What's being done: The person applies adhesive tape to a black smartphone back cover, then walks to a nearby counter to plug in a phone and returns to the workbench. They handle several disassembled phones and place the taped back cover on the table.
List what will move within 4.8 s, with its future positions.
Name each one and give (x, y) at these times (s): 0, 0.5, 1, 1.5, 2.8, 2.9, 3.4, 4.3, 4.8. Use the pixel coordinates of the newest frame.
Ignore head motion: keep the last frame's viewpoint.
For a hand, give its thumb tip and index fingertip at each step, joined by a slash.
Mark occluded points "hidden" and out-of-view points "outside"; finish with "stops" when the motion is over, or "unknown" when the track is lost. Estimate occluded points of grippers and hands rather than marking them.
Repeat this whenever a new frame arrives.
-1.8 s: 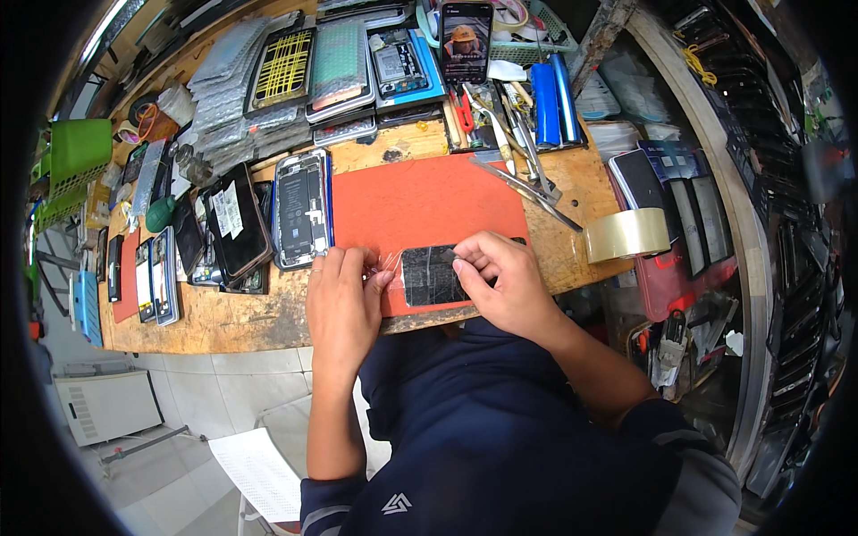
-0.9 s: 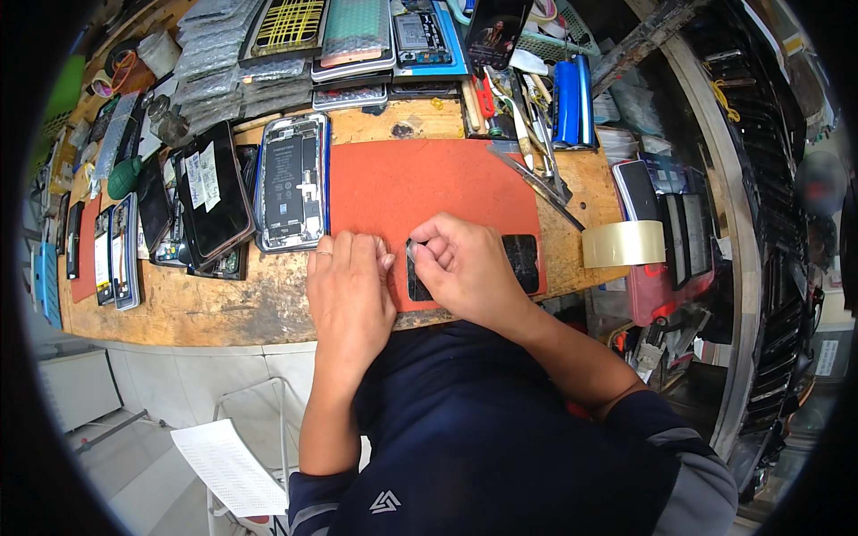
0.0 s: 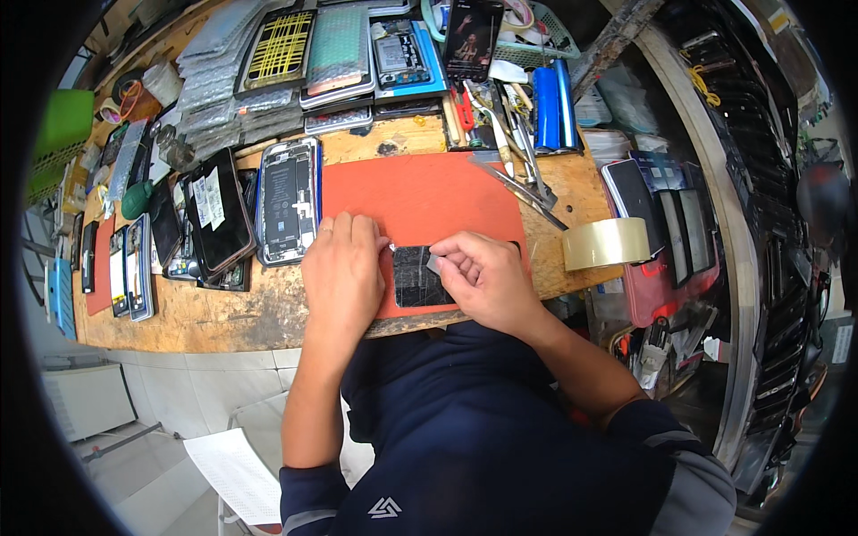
roll of clear packing tape: (606, 244) (606, 244) (606, 244) (606, 244) (606, 244) (606, 244) (606, 244) (618, 309) (585, 336)
small razor blade: (434, 264) (437, 262) (395, 232) (476, 242) (517, 250) (517, 247) (518, 233) (644, 260) (648, 272)
scrap of clear tape: (390, 248) (233, 257) (220, 365) hidden hidden hidden hidden hidden hidden
left hand: (378, 240)/(368, 241) (197, 259)/(207, 272) (208, 368)/(217, 368) (241, 295)/(245, 296) (473, 306)/(489, 289) (470, 306)/(488, 286) (473, 308)/(490, 284) (515, 301)/(494, 232) (561, 358)/(548, 281)
right hand: (439, 261)/(436, 254) (442, 270)/(440, 259) (405, 241)/(405, 234) (478, 251)/(488, 248) (520, 272)/(524, 254) (523, 274)/(524, 252) (532, 255)/(530, 235) (653, 266)/(645, 280) (653, 268)/(630, 275)

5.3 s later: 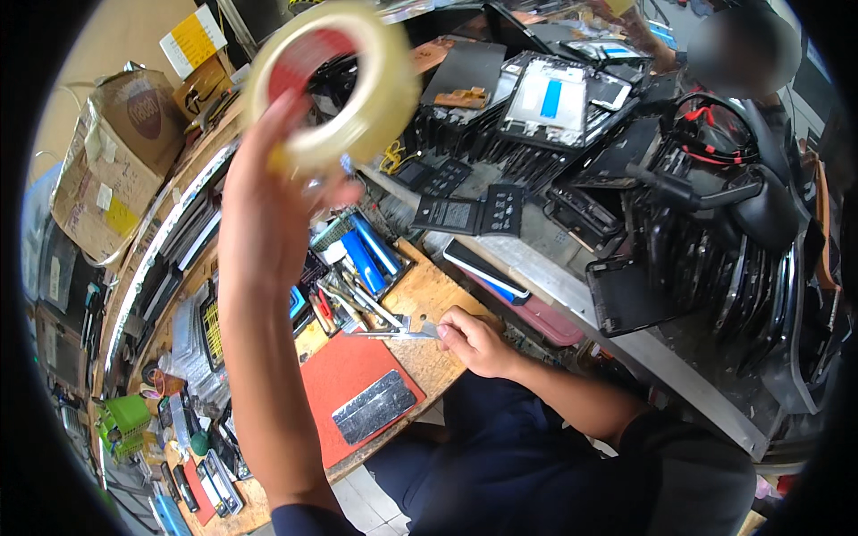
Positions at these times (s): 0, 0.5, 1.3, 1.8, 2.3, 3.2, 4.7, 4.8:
roll of clear packing tape: (330, 88) (492, 61) stops
small razor blade: (429, 328) (419, 345) (403, 372) (349, 414) (364, 396) (345, 423) hidden (359, 427)
left hand: (279, 111)/(314, 104) (472, 190)/(434, 148) (339, 442)/(334, 436) (342, 444)/(338, 439) stops
right hand: (440, 329)/(443, 332) (446, 326)/(447, 325) (421, 365)/(404, 367) (371, 406)/(361, 409) (386, 393)/(373, 395) (368, 417)/(360, 417) (373, 431)/(355, 431) (383, 423)/(373, 425)

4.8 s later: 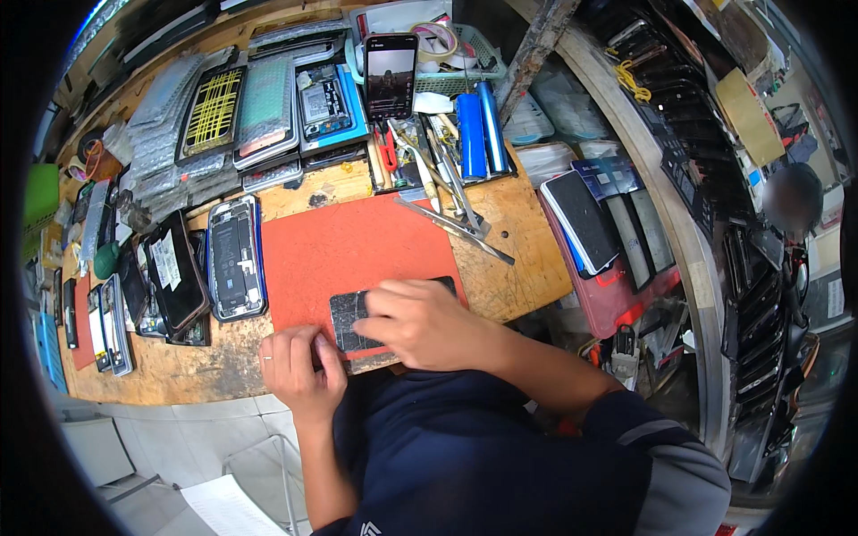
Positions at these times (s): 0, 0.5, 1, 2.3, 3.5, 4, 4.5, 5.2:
small razor blade: (354, 328) (356, 339) (433, 316) (451, 319) (428, 290) (338, 300) (508, 273) (496, 272)
right hand: (389, 334)/(378, 333) (391, 345)/(382, 342) (457, 329)/(440, 320) (467, 325)/(454, 318) (454, 300)/(441, 294) (375, 302)/(373, 304) (523, 282)/(511, 275) (510, 288)/(495, 281)

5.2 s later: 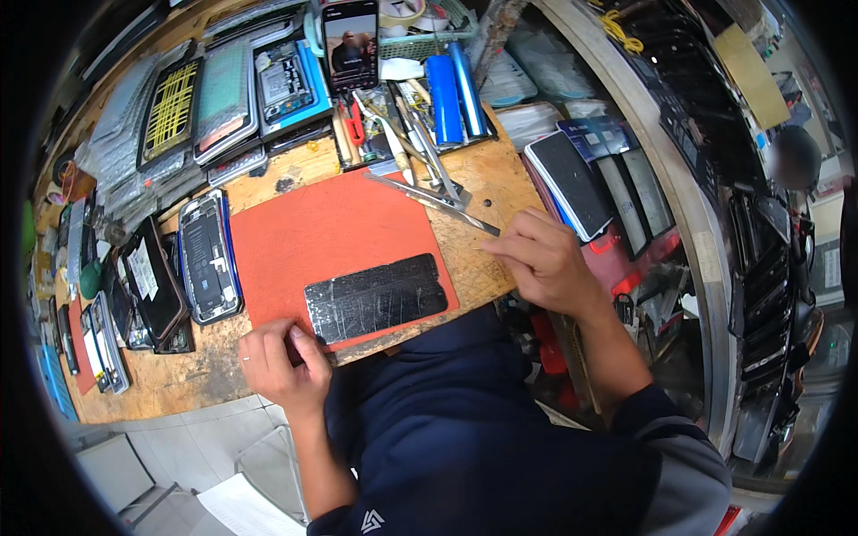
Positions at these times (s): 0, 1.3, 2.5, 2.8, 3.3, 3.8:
small razor blade: (480, 245) (478, 280) (475, 284) (411, 282) (452, 210) (454, 163)
left hand: (289, 329)/(290, 326) (290, 329)/(289, 323) (291, 328)/(290, 323) (291, 323)/(291, 319) (370, 324)/(342, 270) (349, 330)/(342, 312)
right hand: (496, 262)/(479, 255) (503, 288)/(486, 284) (494, 292)/(478, 286) (441, 292)/(428, 285) (459, 232)/(454, 211) (508, 253)/(512, 187)

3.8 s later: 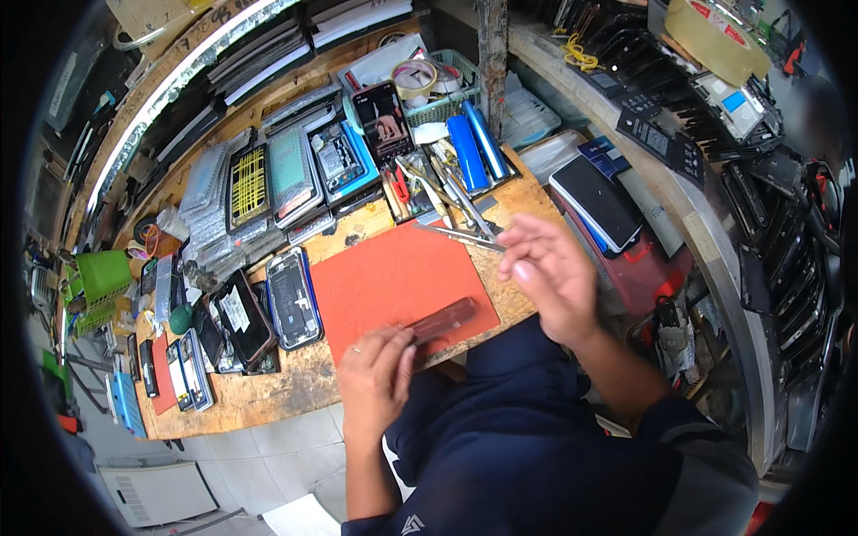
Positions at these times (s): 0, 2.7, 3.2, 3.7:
cracked black phone screen panel: (432, 328) (356, 306) (357, 307) (343, 298)
left hand: (410, 350)/(404, 335) (358, 331)/(347, 312) (353, 331)/(347, 314) (341, 326)/(335, 308)

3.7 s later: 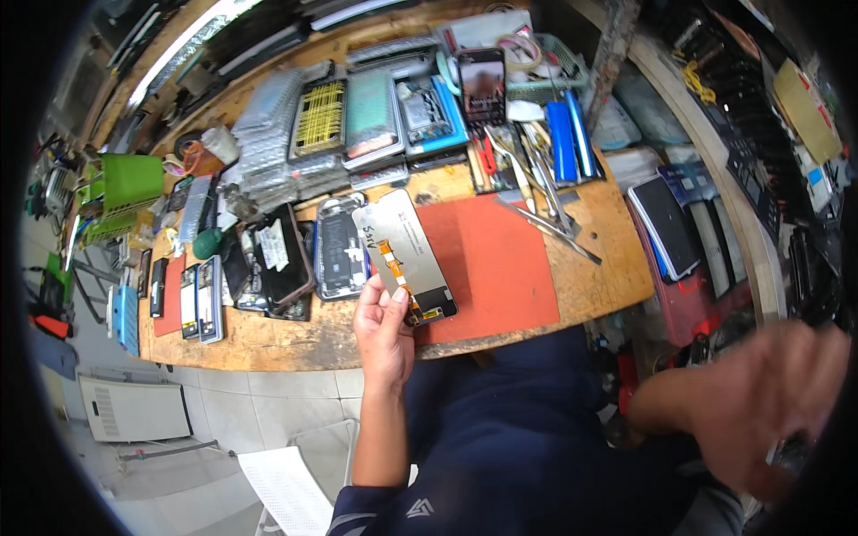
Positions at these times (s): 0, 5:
cracked black phone screen panel: (404, 257) (368, 113)
left hand: (394, 287)/(390, 266) (394, 524)/(406, 506)
right hand: (744, 419)/(787, 391) (515, 276)/(516, 273)

